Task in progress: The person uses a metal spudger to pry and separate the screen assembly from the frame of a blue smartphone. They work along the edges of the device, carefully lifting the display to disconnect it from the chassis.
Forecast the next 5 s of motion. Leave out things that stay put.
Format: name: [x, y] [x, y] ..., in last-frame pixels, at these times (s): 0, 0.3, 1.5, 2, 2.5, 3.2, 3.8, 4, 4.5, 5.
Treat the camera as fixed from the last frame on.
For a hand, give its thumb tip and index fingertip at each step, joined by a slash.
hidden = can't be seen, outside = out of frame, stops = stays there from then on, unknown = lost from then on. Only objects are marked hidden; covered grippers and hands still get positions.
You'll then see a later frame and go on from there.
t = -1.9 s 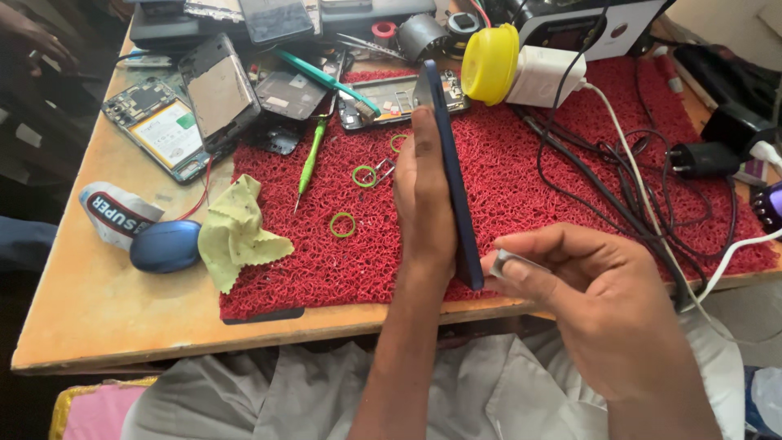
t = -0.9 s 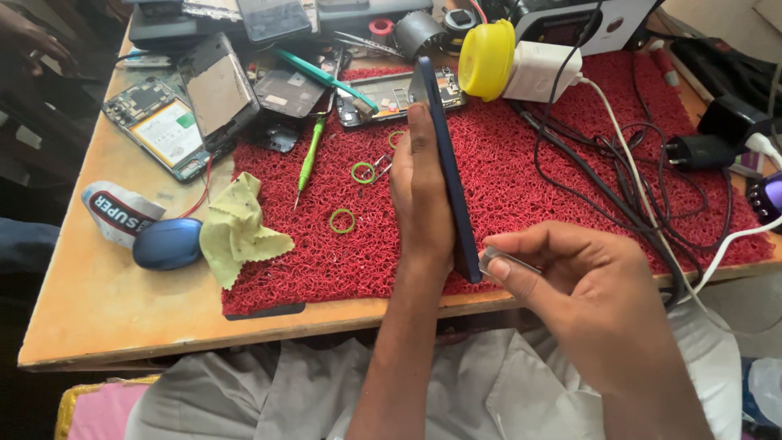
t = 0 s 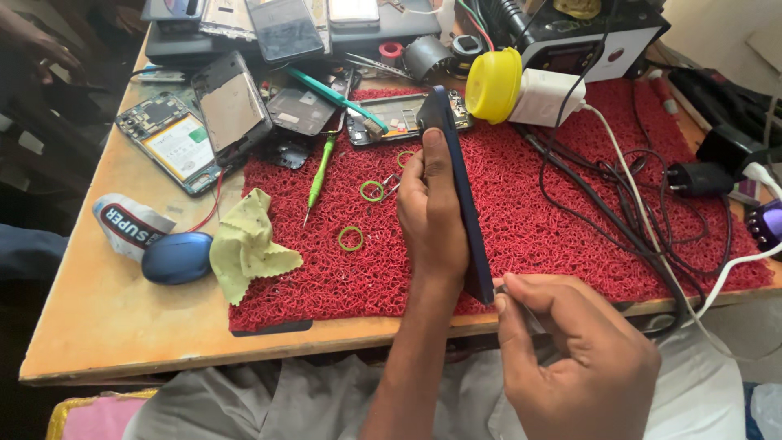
blue smartphone: [464, 194] [467, 189] [466, 189] [471, 190] [465, 188] [465, 187] [458, 192] [449, 194] [440, 195] [442, 194]
small flat metal pry blade: [500, 285] [511, 276] [525, 283] [506, 284] [510, 288] [516, 283] [520, 280] [524, 286] [522, 276] [510, 281]
left hand: [428, 136]/[459, 171] [432, 132]/[458, 163] [434, 131]/[455, 167] [439, 134]/[460, 159] [431, 128]/[453, 167] [428, 135]/[448, 156] [458, 149]/[421, 124] [443, 149]/[427, 129] [409, 154]/[460, 176] [409, 152]/[465, 172]
right hand: [505, 295]/[512, 277] [516, 288]/[525, 273] [517, 292]/[514, 274] [517, 297]/[510, 275] [515, 293]/[519, 274] [523, 274]/[527, 268] [523, 293]/[529, 270] [523, 292]/[530, 269] [521, 313]/[530, 288] [527, 315]/[526, 298]

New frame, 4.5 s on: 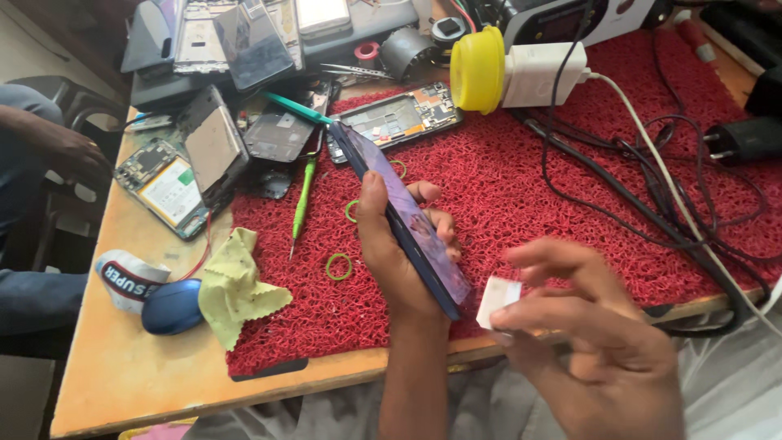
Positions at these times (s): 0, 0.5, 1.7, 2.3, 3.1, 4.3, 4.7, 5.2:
blue smartphone: [404, 218] [404, 218] [421, 216] [427, 212] [437, 210] [441, 208] [437, 207] [439, 199]
small flat metal pry blade: [500, 304] [498, 304] [501, 301] [503, 300] [501, 304] [488, 306] [489, 308] [480, 307]
left hand: [361, 181]/[427, 192] [358, 180]/[429, 189] [396, 175]/[380, 146] [409, 172]/[388, 142] [424, 168]/[409, 134] [424, 160]/[407, 137] [424, 162]/[424, 141] [425, 157]/[437, 145]
right hand: [503, 346]/[505, 321] [520, 342]/[517, 322] [512, 316]/[499, 286] [515, 318]/[496, 290] [517, 315]/[502, 293] [501, 306]/[502, 291] [502, 324]/[499, 308] [491, 310]/[492, 300]

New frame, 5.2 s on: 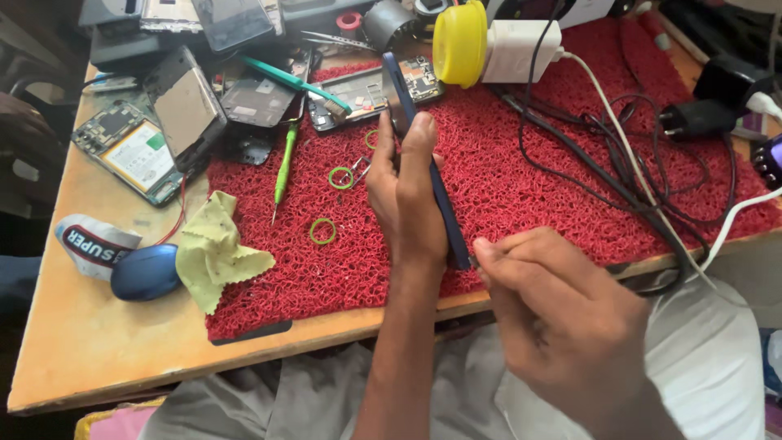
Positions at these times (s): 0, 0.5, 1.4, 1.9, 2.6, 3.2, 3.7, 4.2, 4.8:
small flat metal pry blade: [475, 262] [490, 256] [479, 263] [494, 247] [472, 250] [473, 258] [481, 256] [475, 253] [469, 265]
right hand: [485, 264]/[488, 254] [491, 263]/[488, 238] [479, 256]/[481, 240] [494, 259]/[488, 245] [486, 266]/[484, 248] [476, 271]/[473, 253] [485, 264]/[478, 246] [498, 271]/[489, 269] [478, 272]/[467, 253]

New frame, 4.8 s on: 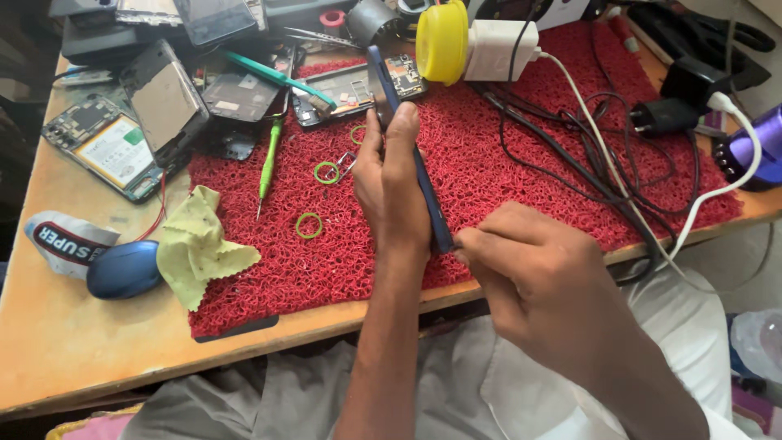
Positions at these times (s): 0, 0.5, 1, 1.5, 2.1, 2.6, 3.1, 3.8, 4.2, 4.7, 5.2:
blue smartphone: [415, 153] [411, 149] [397, 155] [383, 155] [390, 159] [383, 157] [377, 161] [373, 158] [373, 159] [373, 165] [407, 177]
small flat metal pry blade: [457, 248] [458, 247] [463, 242] [439, 244] hidden hidden hidden hidden hidden [448, 231] [513, 236]
left hand: [405, 105]/[408, 105] [396, 104]/[411, 112] [378, 103]/[402, 123] [350, 102]/[416, 146] [355, 105]/[400, 131] [355, 109]/[386, 122] [337, 110]/[377, 130] [332, 109]/[365, 119] [314, 111]/[374, 126] [299, 132]/[388, 141] [334, 146]/[399, 80]
right hand: [465, 256]/[454, 236] [463, 250]/[464, 229] [471, 249]/[464, 232] [454, 256]/[452, 237] [454, 260]/[437, 236] [460, 271]/[432, 250] [452, 262]/[445, 239] [457, 265]/[435, 230] [451, 260]/[443, 224] [463, 232]/[462, 208] [538, 238]/[515, 228]

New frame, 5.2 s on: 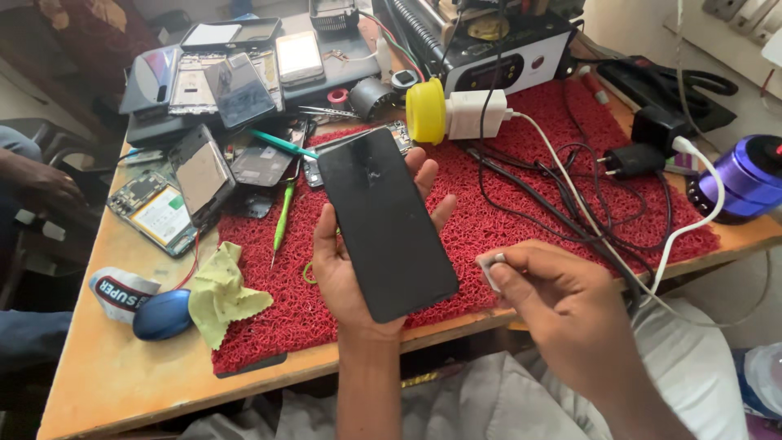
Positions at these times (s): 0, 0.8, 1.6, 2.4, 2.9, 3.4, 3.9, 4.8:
blue smartphone: [387, 225] [381, 228] [438, 247] [439, 235] [433, 239] [432, 234] [427, 236] [410, 216]
small flat metal pry blade: [492, 269] [495, 212] [483, 215] stops
left hand: [328, 205]/[377, 152] [324, 210]/[362, 173] [413, 278]/[407, 250] [413, 261]/[406, 242] [413, 254]/[409, 243] [407, 255]/[402, 244] [404, 254]/[396, 245] [383, 256]/[372, 235]
right hand: [497, 269]/[480, 262] [478, 221]/[483, 187] [497, 231]/[499, 198] [483, 230]/[519, 173] [473, 235]/[507, 188] [469, 234]/[494, 202] [465, 237]/[492, 209] [470, 201]/[501, 157]

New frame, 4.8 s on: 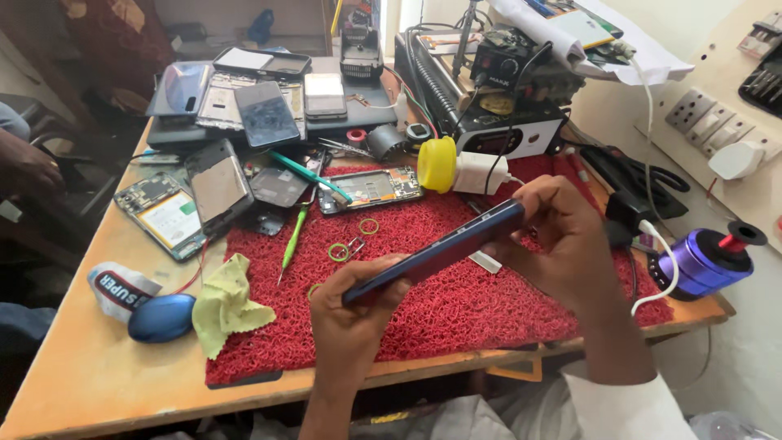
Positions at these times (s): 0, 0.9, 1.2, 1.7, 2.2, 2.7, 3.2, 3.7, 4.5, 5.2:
blue smartphone: [436, 254] [426, 271] [421, 265] [418, 258] [419, 260] [417, 265] [420, 269] [425, 274] [430, 264] [433, 315]
left hand: [405, 286]/[398, 266] [418, 282]/[424, 244] [415, 284]/[421, 241] [416, 282]/[419, 234] [418, 282]/[420, 237] [420, 285]/[422, 241] [420, 286]/[423, 240] [420, 284]/[426, 246] [406, 299]/[423, 226] [470, 341]/[398, 243]
right hand: [490, 249]/[523, 217] [453, 254]/[459, 231] [455, 246]/[454, 222] [452, 243]/[439, 215] [448, 244]/[437, 219] [443, 255]/[439, 226] [440, 260]/[455, 228] [457, 260]/[467, 233] [493, 238]/[505, 203] [479, 271]/[481, 256]

